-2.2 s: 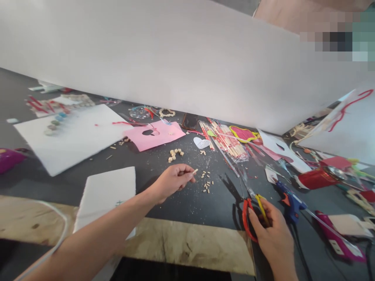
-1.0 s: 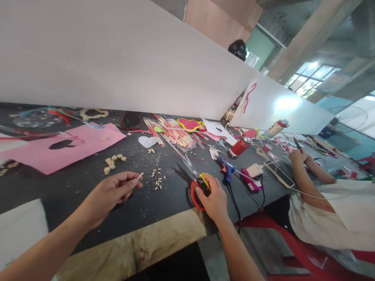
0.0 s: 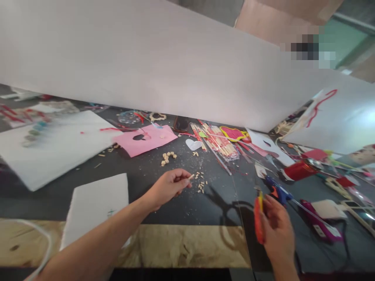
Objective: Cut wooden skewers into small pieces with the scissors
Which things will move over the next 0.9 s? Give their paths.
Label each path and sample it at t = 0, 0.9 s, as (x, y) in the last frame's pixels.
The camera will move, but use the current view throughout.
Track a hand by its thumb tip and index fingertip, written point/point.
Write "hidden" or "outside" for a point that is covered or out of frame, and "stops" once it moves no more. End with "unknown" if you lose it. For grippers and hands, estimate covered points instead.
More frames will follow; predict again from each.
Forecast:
red and yellow handled scissors: (259, 209) (230, 184)
right hand: (257, 206)/(263, 194) (231, 190)/(231, 179)

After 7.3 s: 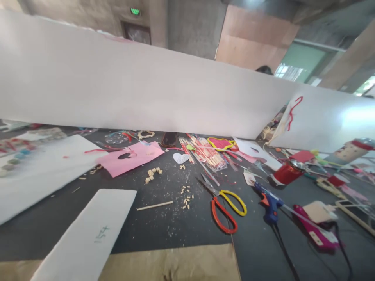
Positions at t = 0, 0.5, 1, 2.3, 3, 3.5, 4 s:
red and yellow handled scissors: (219, 196) (221, 195) (218, 193) (221, 206) (216, 212) (216, 211) (217, 209)
thin wooden skewer: (155, 205) (155, 205) (155, 205) (165, 202) (168, 206) (164, 203) hidden

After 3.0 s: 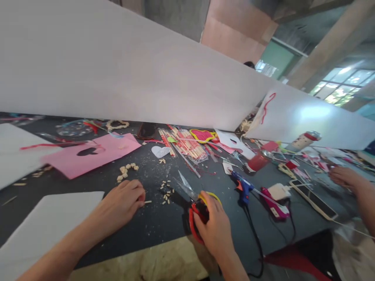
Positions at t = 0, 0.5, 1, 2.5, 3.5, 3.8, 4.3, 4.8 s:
red and yellow handled scissors: (196, 201) (195, 201) (197, 199) (201, 181) (193, 178) stops
thin wooden skewer: (145, 203) (139, 201) hidden (148, 173) (148, 175) (150, 178) (158, 185) (160, 188)
small cut skewer piece: hidden hidden hidden hidden (161, 178) (168, 170) (169, 179) (162, 186)
right hand: (198, 210)/(201, 192) (197, 212)/(201, 193) (196, 209)/(200, 192) (203, 187)/(201, 174) (164, 175)/(163, 180) (171, 169)/(168, 170) (170, 178)/(168, 178) (166, 186)/(161, 187)

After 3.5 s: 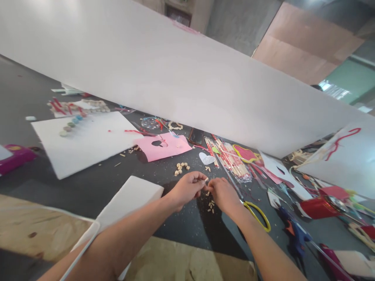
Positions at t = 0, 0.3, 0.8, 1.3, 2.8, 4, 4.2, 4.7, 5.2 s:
thin wooden skewer: (203, 182) (204, 185) (213, 195) (215, 199) (214, 198) (208, 202) stops
small cut skewer piece: (208, 187) (219, 183) (224, 193) (219, 198) stops
left hand: (206, 182)/(207, 181) (208, 184)/(208, 184) (218, 193)/(215, 196) (220, 197)/(217, 201) (219, 198)/(216, 203) (215, 204)/(215, 207) (214, 204)/(214, 205) (215, 202)/(213, 205) (217, 202)/(216, 207)
right hand: (212, 186)/(209, 190) (222, 183)/(219, 183) (226, 193)/(222, 192) (222, 199)/(218, 199) (220, 200)/(216, 198) (219, 200)/(217, 204) stops

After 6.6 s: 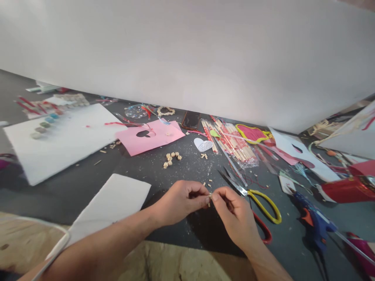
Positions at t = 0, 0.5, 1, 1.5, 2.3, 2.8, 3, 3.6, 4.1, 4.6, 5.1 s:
thin wooden skewer: (203, 196) (203, 196) (200, 197) (199, 196) (200, 196) (200, 196) (199, 196) (199, 196) (199, 195) (204, 187) (204, 185)
left hand: (211, 198)/(210, 204) (210, 199)/(210, 205) (205, 199)/(207, 198) (208, 197)/(204, 200) (208, 196)/(202, 201) (208, 196)/(203, 202) (208, 195)/(201, 201) (207, 195)/(202, 201) (208, 194)/(202, 202) (206, 187)/(200, 197) (206, 184)/(200, 195)
right hand: (214, 195)/(211, 202) (213, 196)/(210, 200) (214, 193)/(213, 200) (215, 193)/(214, 199) (215, 194)/(213, 199) (214, 193)/(213, 199) (215, 194)/(214, 199) (214, 193)/(213, 199) (215, 193)/(213, 198) (215, 192)/(212, 193) (215, 191)/(210, 189)

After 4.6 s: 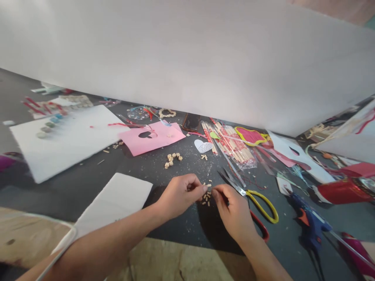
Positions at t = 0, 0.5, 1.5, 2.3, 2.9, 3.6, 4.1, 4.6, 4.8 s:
red and yellow handled scissors: (246, 194) (246, 194) (250, 197) (230, 211) (226, 214) (223, 212) stops
left hand: (206, 186)/(200, 196) (206, 183)/(201, 193) (203, 179)/(199, 189) (206, 181)/(202, 190) (210, 185)/(204, 194) (208, 183)/(202, 191) (208, 182)/(207, 192) stops
right hand: (215, 192)/(211, 193) (215, 190)/(209, 188) (253, 206)/(256, 192) (221, 239)/(225, 198) (219, 231)/(220, 196) (217, 215)/(216, 191) stops

